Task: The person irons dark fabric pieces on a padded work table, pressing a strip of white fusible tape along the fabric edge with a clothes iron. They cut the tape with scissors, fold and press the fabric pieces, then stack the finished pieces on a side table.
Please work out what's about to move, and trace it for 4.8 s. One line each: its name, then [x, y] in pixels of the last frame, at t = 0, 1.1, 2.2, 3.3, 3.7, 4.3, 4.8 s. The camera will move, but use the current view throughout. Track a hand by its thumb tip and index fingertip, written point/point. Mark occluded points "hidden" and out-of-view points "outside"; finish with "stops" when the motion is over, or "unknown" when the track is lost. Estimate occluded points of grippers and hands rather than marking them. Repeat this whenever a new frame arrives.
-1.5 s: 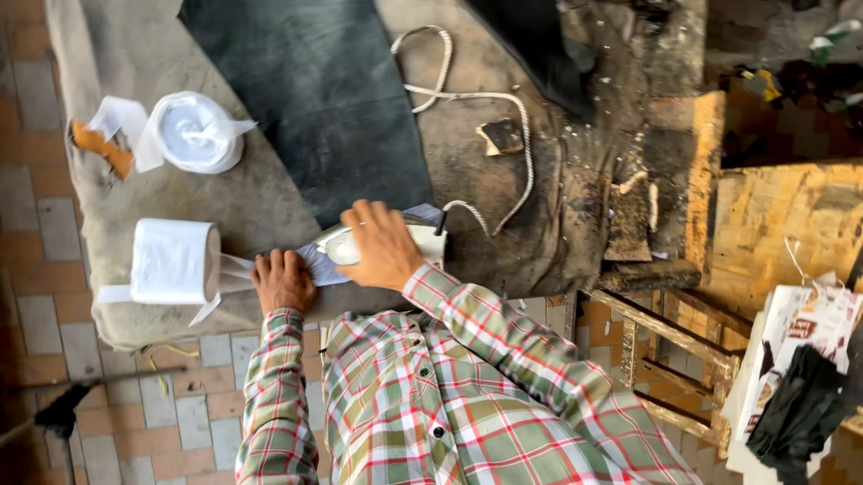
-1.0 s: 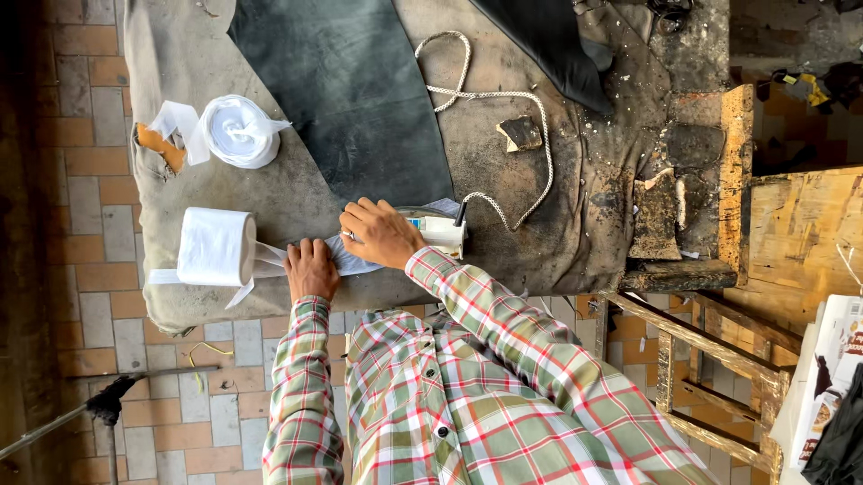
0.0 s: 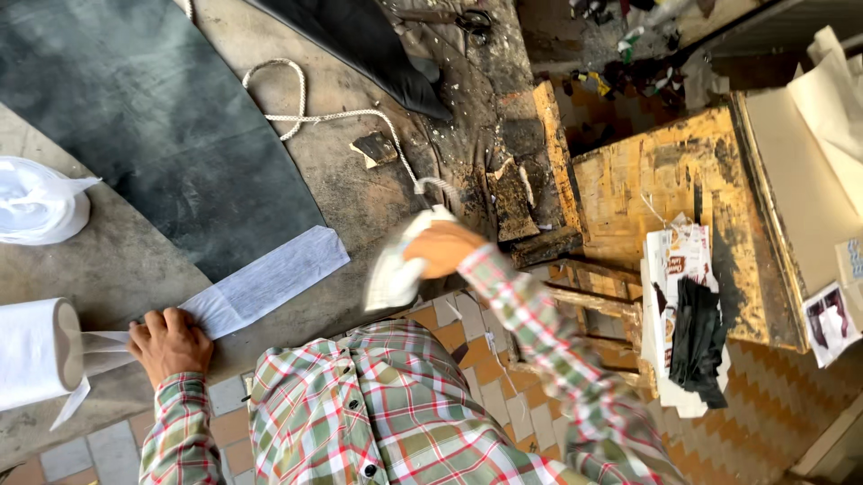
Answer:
white clothes iron: [402, 263] [533, 211] stops
black-handled scissors: [456, 20] [456, 20] [464, 45] [288, 391] [249, 383] [237, 388] [220, 367]
left hand: [192, 316]/[183, 315] [213, 341]/[192, 322] [243, 365]/[239, 373] [272, 308]/[269, 316] [278, 307]/[276, 317] [281, 304]/[283, 316] [284, 306]/[284, 313]
right hand: [425, 272]/[412, 265] [497, 155]/[496, 149] [472, 80]/[480, 60] [347, 383]/[354, 400] [316, 366]/[328, 385] [323, 365]/[334, 387] [307, 343]/[325, 363]

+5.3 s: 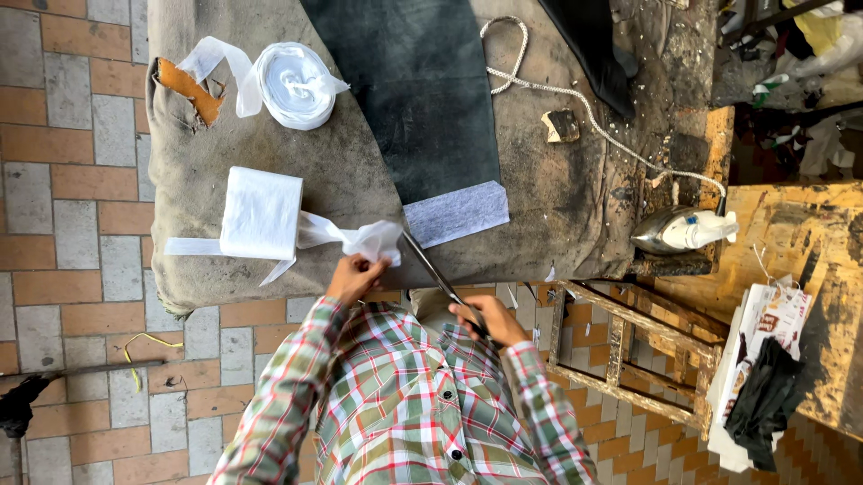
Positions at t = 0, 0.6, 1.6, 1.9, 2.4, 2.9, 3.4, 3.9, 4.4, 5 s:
black-handled scissors: [445, 286] [599, 178] [612, 141] stops
dark fabric piece: [418, 92] [418, 92] [441, 91] [552, 149] [753, 57] [689, 68] stops
dark fabric piece: [589, 43] [589, 43] [589, 43] [589, 43] [589, 43] outside [679, 4] [585, 214] [457, 60] [437, 92]
left hand: [392, 256]/[387, 266] [296, 238]/[282, 227] [449, 236]/[450, 216] [395, 215]/[385, 188] [387, 247]/[383, 216] [389, 260]/[384, 231] [404, 215]/[380, 186] [413, 165]/[439, 126] outside [387, 150]/[399, 113]
right hand: [454, 306]/[464, 322] [581, 191]/[574, 201] [490, 225]/[483, 213] [669, 111]/[660, 111] [681, 54]/[695, 36] [554, 61]/[568, 44] outside [568, 190]/[551, 193] [457, 225]/[452, 209] [411, 221]/[406, 193]

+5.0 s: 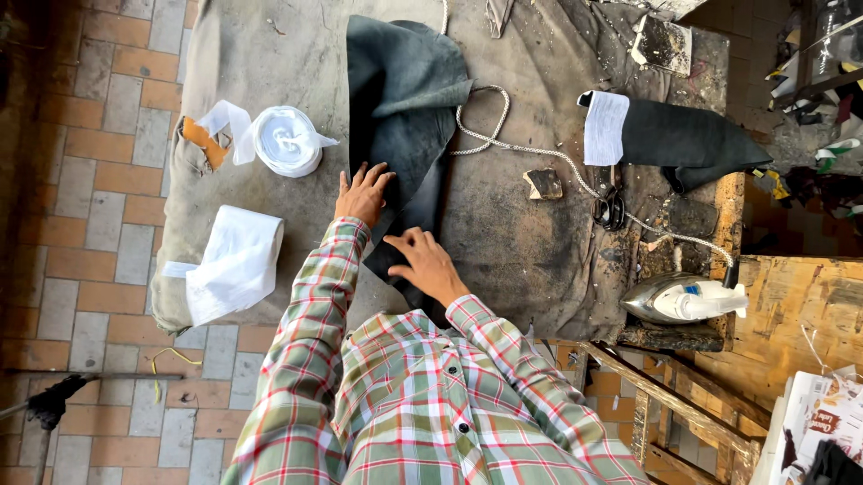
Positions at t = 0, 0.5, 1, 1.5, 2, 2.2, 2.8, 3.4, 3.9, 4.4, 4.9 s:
white clothes iron: [685, 299] [685, 299] [685, 299] [685, 299] [685, 299] [685, 299] [648, 308] [403, 258] [459, 272] [501, 284] [392, 258]
dark fabric piece: [405, 148] [401, 143] [408, 140] [402, 129] [399, 148] stops
left hand: [385, 198]/[397, 166] [379, 192]/[397, 162] [375, 158]/[392, 138] [380, 250]/[403, 221] [372, 297]/[374, 253] [369, 299]/[367, 256] [384, 300]/[373, 262] [383, 298]/[371, 268] [379, 304]/[368, 272] [379, 303]/[370, 269] [379, 303]/[353, 281]
right hand: [395, 265]/[393, 239] [407, 236]/[378, 212] [487, 296]/[487, 287] [441, 302]/[443, 271] [471, 300]/[464, 271] [605, 301]/[619, 257] [640, 321]/[657, 302] [410, 264]/[430, 253] [460, 277]/[477, 268] [496, 287]/[517, 280] [393, 272]/[413, 258]

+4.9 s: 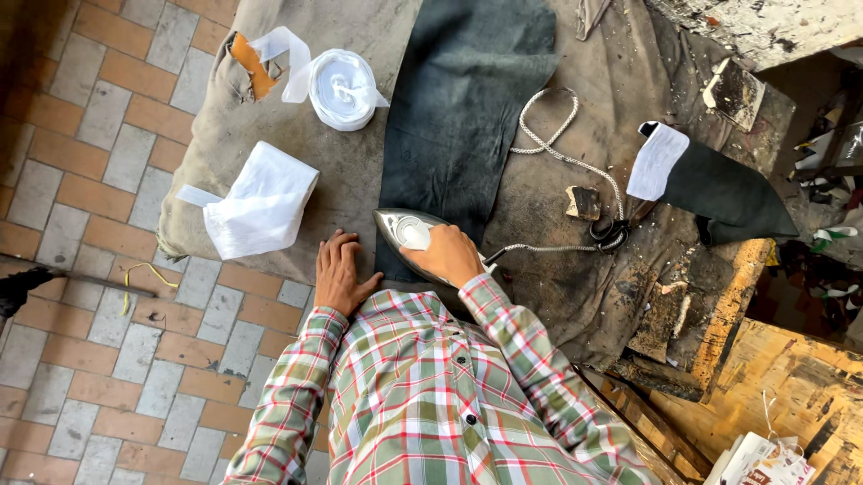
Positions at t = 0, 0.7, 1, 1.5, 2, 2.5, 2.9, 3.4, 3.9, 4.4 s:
white clothes iron: [421, 242] [436, 251] [455, 259] [508, 297] [645, 340] [667, 337] [678, 336] stops
dark fabric piece: [458, 128] [458, 128] [458, 128] [458, 128] [464, 156] [464, 118] [455, 128] stops
white fusible tape strip: hidden hidden hidden hidden hidden hidden hidden hidden [380, 241] [401, 244]
left hand: [379, 276]/[359, 248] [375, 279]/[376, 261] [374, 279]/[375, 262] [369, 278]/[369, 261] [434, 243]/[449, 206] [434, 222]/[449, 159] [371, 233]/[373, 201] [287, 254]/[271, 238] [425, 291]/[413, 264] [348, 238]/[356, 219]
right hand: [405, 250]/[426, 241] [417, 261]/[434, 253] [438, 273]/[453, 264] [492, 304]/[510, 305] [639, 357]/[648, 342] [681, 355]/[680, 322] [495, 277]/[496, 270] [466, 275]/[467, 268] [416, 250]/[394, 257] [443, 256]/[430, 265]

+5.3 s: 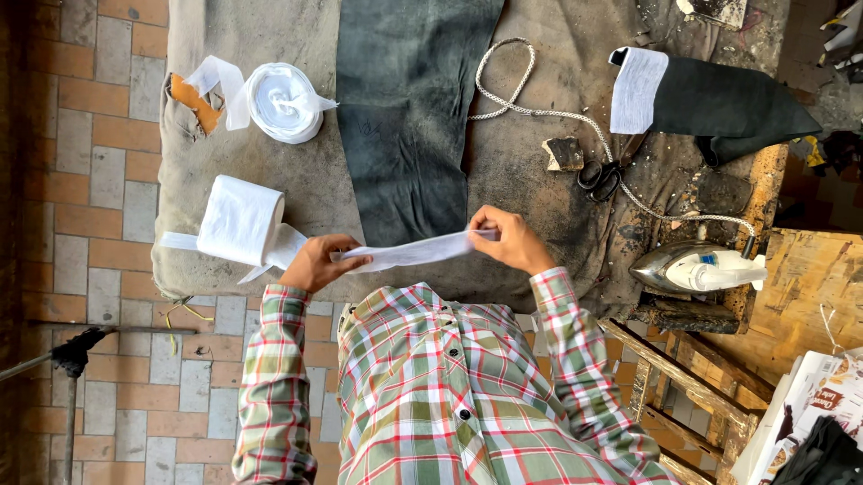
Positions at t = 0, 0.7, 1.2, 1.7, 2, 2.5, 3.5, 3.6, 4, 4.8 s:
black-handled scissors: [605, 172] [605, 172] [605, 172] [608, 172] [577, 236] [436, 332] [398, 338] [398, 328] [394, 303] [394, 294]
white fusible tape strip: [418, 251] [412, 223] [414, 229] [415, 227] [420, 228] [428, 234] stops
left hand: [368, 260]/[360, 252] [367, 238]/[349, 221] [360, 253]/[327, 219] [359, 258]/[340, 213] [365, 262]/[339, 214] [361, 267]/[339, 216] [361, 270]/[346, 225] stops
right hand: [469, 235]/[473, 223] [462, 220]/[474, 189] [496, 201]/[514, 187] [584, 162]/[609, 160] [566, 226]/[565, 229] [448, 367]/[458, 365] [410, 365]/[401, 346] [408, 356]/[400, 351] [394, 329]/[395, 336] [394, 312]/[396, 331]

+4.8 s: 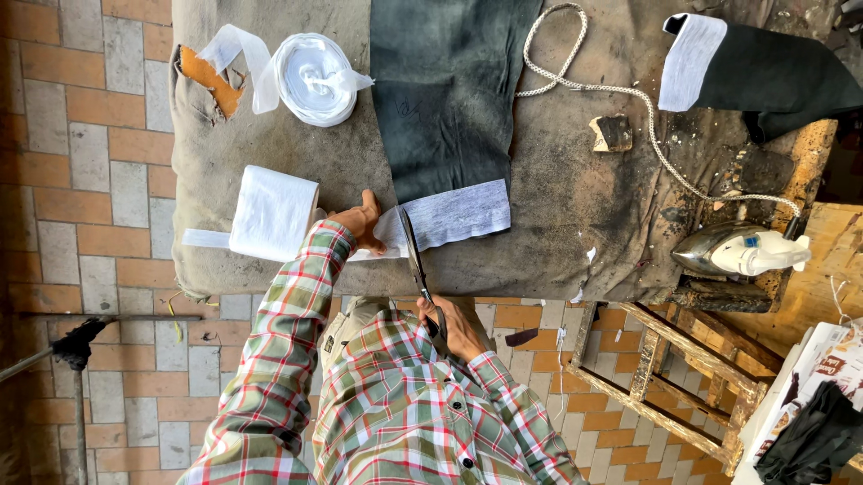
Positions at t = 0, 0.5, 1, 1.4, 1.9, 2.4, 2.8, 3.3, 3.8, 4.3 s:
black-handled scissors: [422, 280] [457, 287] [670, 160] [686, 144] stops
white fusible tape strip: [456, 214] [448, 212] [441, 202] [439, 201] [437, 212] [442, 204] [449, 213] [460, 265] [445, 209] [442, 212]
left hand: [385, 253]/[365, 206] [360, 237]/[341, 193] [409, 237]/[407, 205] [403, 224]/[403, 194] [401, 231]/[403, 189] [407, 219]/[409, 173] [409, 224]/[410, 207] [427, 273]/[440, 258] [412, 216]/[401, 211] [403, 218]/[387, 209]
right hand: [423, 299]/[423, 317] [459, 305]/[472, 319] [649, 180]/[656, 176] [583, 161]/[579, 152] [472, 212]/[475, 190] [479, 204]/[486, 162] [483, 210]/[488, 198] [487, 275]/[487, 250] [490, 202]/[504, 174] [486, 199]/[505, 174]

